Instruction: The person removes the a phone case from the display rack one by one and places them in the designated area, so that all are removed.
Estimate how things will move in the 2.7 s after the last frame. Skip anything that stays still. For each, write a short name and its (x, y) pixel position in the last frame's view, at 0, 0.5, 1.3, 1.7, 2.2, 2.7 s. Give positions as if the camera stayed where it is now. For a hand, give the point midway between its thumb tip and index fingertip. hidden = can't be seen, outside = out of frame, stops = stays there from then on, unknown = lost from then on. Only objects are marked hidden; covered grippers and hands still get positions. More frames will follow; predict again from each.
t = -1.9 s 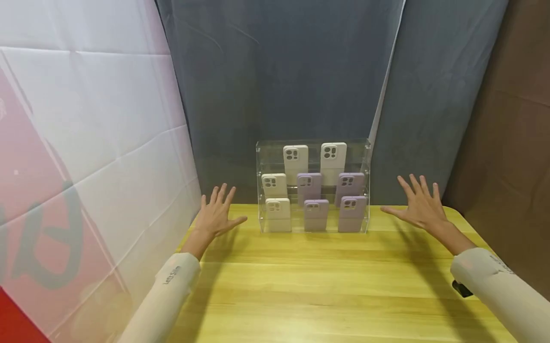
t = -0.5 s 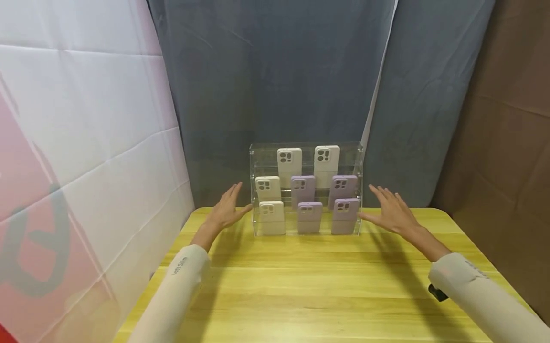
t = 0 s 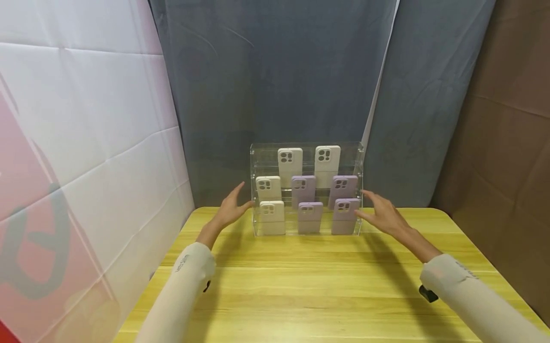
purple phone case: (345, 216) (345, 216) (345, 216) (346, 212) (347, 204) (344, 199)
right hand: (346, 200) (341, 203) (343, 201) (344, 198) (347, 190) (345, 184)

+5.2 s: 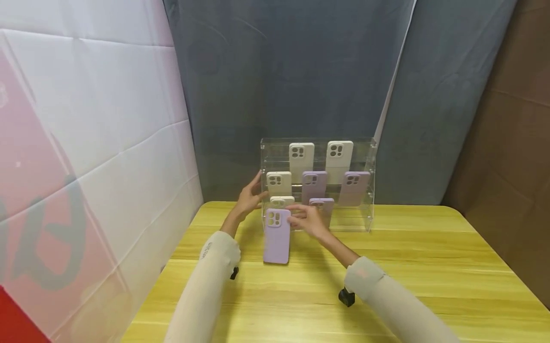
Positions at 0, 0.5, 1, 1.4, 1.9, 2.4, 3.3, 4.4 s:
purple phone case: (278, 236) (265, 243) (255, 249) (251, 252) (248, 256) (247, 258) stops
right hand: (276, 214) (264, 219) (255, 225) (251, 227) (247, 232) (247, 235) (248, 234) (283, 227)

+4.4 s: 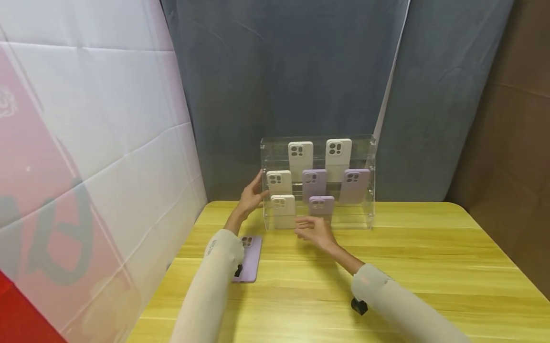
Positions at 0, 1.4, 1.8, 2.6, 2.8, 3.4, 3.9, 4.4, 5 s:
purple phone case: (321, 210) (321, 210) (321, 210) (320, 212) (321, 212) (319, 206) (316, 202) (313, 199) (303, 206)
right hand: (284, 225) (327, 216) (326, 207) (320, 202) (320, 201) (318, 196) (317, 193) (314, 189) (303, 193)

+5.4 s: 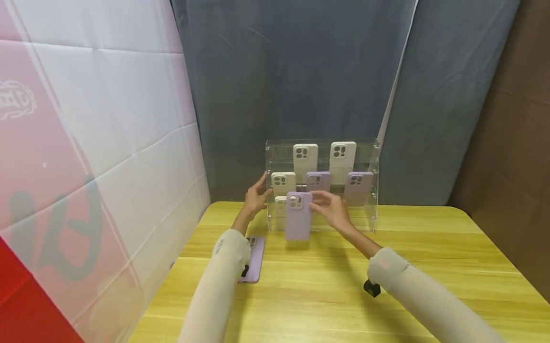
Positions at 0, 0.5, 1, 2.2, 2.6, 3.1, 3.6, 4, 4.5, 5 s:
purple phone case: (298, 216) (289, 227) (283, 236) (275, 255) stops
right hand: (298, 199) (288, 209) (283, 217) (275, 236) (275, 237) (276, 239) (279, 237) (286, 232) (295, 219) (293, 207)

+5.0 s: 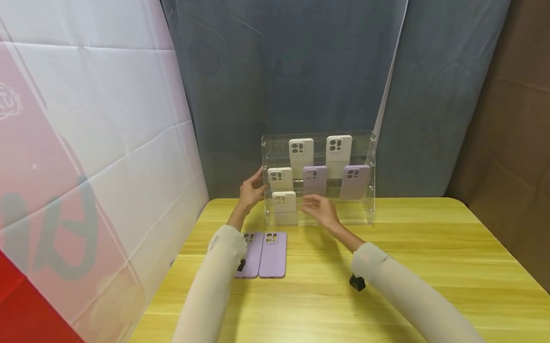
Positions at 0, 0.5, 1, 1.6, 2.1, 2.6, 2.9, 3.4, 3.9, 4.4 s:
white phone case: (284, 209) (284, 209) (284, 208) (286, 205) (292, 202) (293, 197) (292, 198) (295, 207) (297, 219) (300, 227)
right hand: (290, 203) (286, 200) (283, 198) (285, 195) (291, 191) (291, 186) (291, 186) (294, 190) (296, 199) (298, 207)

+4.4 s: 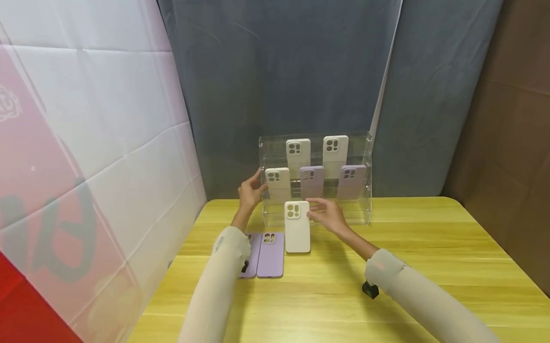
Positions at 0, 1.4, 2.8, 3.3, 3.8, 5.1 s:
white phone case: (297, 227) (297, 249) stops
right hand: (296, 207) (295, 229) (295, 234) (300, 231) (313, 223) (346, 199)

